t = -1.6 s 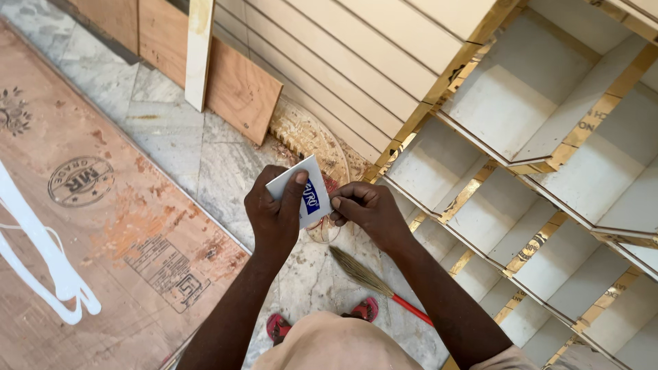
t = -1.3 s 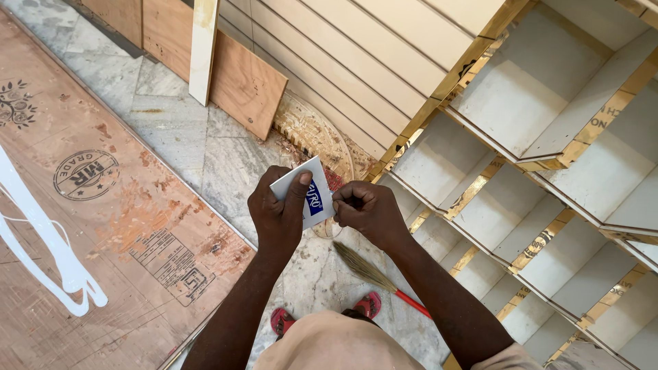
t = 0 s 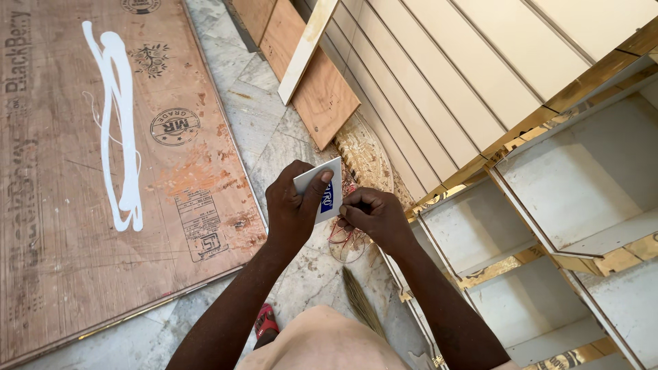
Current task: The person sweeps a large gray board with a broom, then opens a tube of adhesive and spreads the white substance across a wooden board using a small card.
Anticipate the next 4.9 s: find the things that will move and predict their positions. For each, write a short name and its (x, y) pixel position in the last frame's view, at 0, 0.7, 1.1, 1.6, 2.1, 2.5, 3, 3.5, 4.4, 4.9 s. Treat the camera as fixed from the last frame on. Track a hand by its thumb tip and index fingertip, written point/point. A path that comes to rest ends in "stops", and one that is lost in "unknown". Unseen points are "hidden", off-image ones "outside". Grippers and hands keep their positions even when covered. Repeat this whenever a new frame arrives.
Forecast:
white plastic spreader card with blue EURO logo: (320, 191) (327, 200) (302, 206) (222, 216) (223, 218) (222, 222) (232, 221) (234, 219) (237, 220) (228, 214)
left hand: (326, 172)/(317, 181) (333, 182)/(326, 193) (303, 188)/(297, 200) (211, 191)/(213, 199) (221, 202)/(222, 206) (219, 205)/(222, 210) (222, 204)/(224, 212) (225, 203)/(229, 209) (231, 204)/(234, 207) (218, 198)/(224, 204)
right hand: (345, 208)/(342, 208) (358, 217)/(353, 218) (336, 224)/(336, 222) (309, 193)/(315, 198) (266, 217)/(265, 214) (280, 199)/(277, 203) (265, 217)/(264, 215) (270, 209)/(271, 212) (269, 211)/(265, 210) (270, 201)/(263, 206)

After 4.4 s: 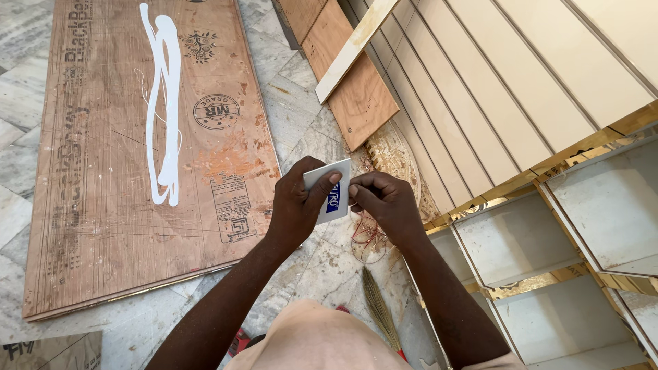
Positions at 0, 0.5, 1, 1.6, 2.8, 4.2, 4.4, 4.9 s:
white plastic spreader card with blue EURO logo: (328, 192) (322, 186) (313, 186) (338, 178) (361, 199) (350, 197) (356, 200) (363, 199)
left hand: (335, 175)/(330, 179) (326, 167)/(323, 175) (317, 167)/(314, 176) (330, 183)/(337, 181) (339, 205)/(337, 226) (331, 191)/(329, 191) (337, 195)/(334, 193) (347, 200)/(343, 196)
right hand: (354, 189)/(349, 188) (356, 179)/(347, 184) (345, 192)/(341, 190) (356, 172)/(353, 178) (362, 210)/(351, 196) (371, 214)/(360, 196) (372, 199)/(360, 195) (378, 199)/(368, 199)

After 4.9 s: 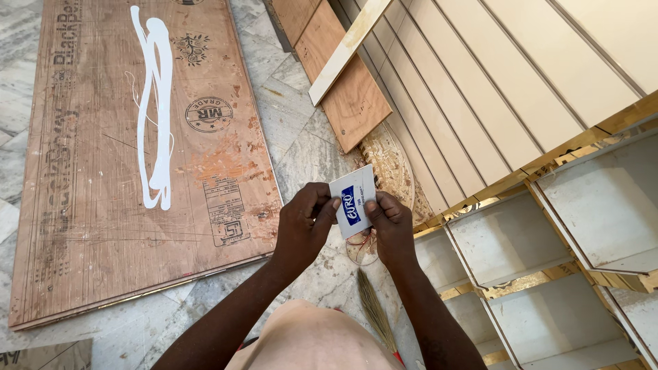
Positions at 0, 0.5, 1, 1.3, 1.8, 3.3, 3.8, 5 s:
white plastic spreader card with blue EURO logo: (354, 200) (348, 210) (355, 219) (357, 222) (362, 227) (339, 231) (334, 228) (338, 219)
left hand: (337, 201)/(333, 197) (345, 205)/(338, 179) (352, 213)/(348, 187) (353, 217)/(348, 205) (360, 219)/(354, 208) (340, 220)/(334, 215) (335, 213)/(330, 208) (332, 197)/(328, 194)
right hand: (369, 200)/(359, 200) (369, 211)/(363, 203) (367, 207)/(370, 192) (362, 205)/(365, 200) (374, 193)/(366, 195) (355, 214)/(353, 211) (356, 211)/(348, 205) (346, 210)/(342, 211)

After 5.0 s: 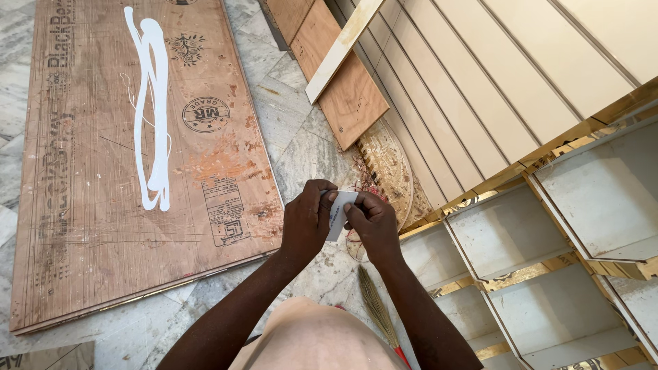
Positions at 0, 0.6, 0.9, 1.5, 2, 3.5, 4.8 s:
white plastic spreader card with blue EURO logo: (338, 214) (339, 226) (326, 211) (360, 185) (360, 185) (346, 181) (351, 191)
left hand: (332, 192)/(328, 189) (345, 207)/(334, 195) (320, 169)/(319, 183) (335, 203)/(341, 191) (349, 211)/(346, 211) (340, 205)/(340, 204) (347, 215)/(344, 218)
right hand: (346, 205)/(343, 207) (358, 191)/(353, 204) (328, 224)/(326, 223) (361, 194)/(354, 197) (363, 197)/(365, 203) (357, 205)/(354, 201) (375, 185)/(374, 199)

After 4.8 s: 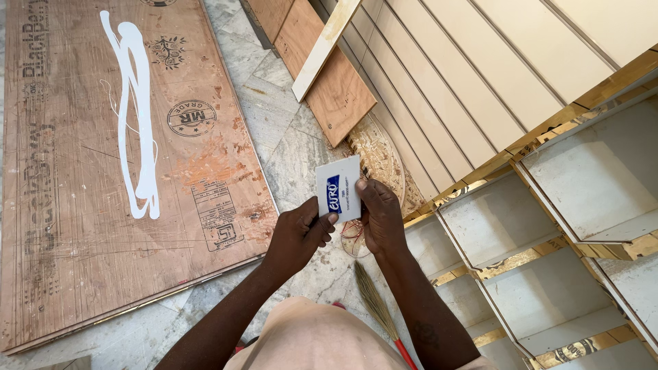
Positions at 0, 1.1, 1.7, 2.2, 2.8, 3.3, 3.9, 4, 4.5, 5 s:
white plastic spreader card with blue EURO logo: (339, 190) (344, 192) (346, 207) (349, 213) (360, 207) (377, 203) (362, 215) (360, 220) (353, 214) (352, 216)
left hand: (336, 215)/(333, 218) (339, 219)/(339, 214) (334, 205)/(329, 204) (324, 205)/(318, 208) (337, 206)/(336, 205) (337, 200)/(343, 200) (356, 211)/(350, 205) (358, 209)/(351, 206) (351, 199)/(341, 199) (353, 201)/(347, 197)
right hand: (363, 182)/(362, 196) (351, 185)/(352, 197) (352, 196)/(351, 188) (348, 202)/(349, 198) (360, 193)/(361, 189) (383, 182)/(374, 176) (393, 192)/(382, 189) (380, 198)/(374, 192) (374, 204)/(371, 206) (372, 212)/(375, 215)

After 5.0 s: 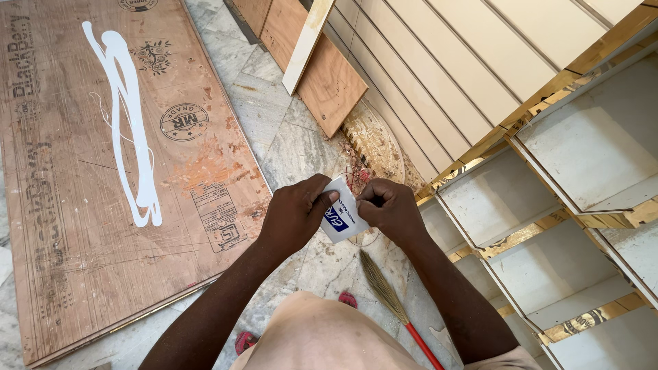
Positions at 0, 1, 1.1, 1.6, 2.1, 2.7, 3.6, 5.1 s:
white plastic spreader card with blue EURO logo: (339, 210) (340, 203) (339, 203) (338, 197) (337, 190) (328, 182) (337, 183) (352, 165)
left hand: (336, 194)/(331, 191) (338, 190)/(330, 189) (337, 188)/(328, 189) (332, 181)/(326, 183) (327, 177)/(320, 185) (306, 172)/(309, 179) (325, 178)/(309, 172) (343, 189)/(344, 189)
right hand: (361, 203)/(364, 206) (376, 189)/(372, 196) (371, 191)/(371, 198) (364, 188)/(359, 194) (373, 188)/(368, 193) (382, 177)/(374, 178) (376, 185)/(358, 185) (373, 177)/(366, 178)

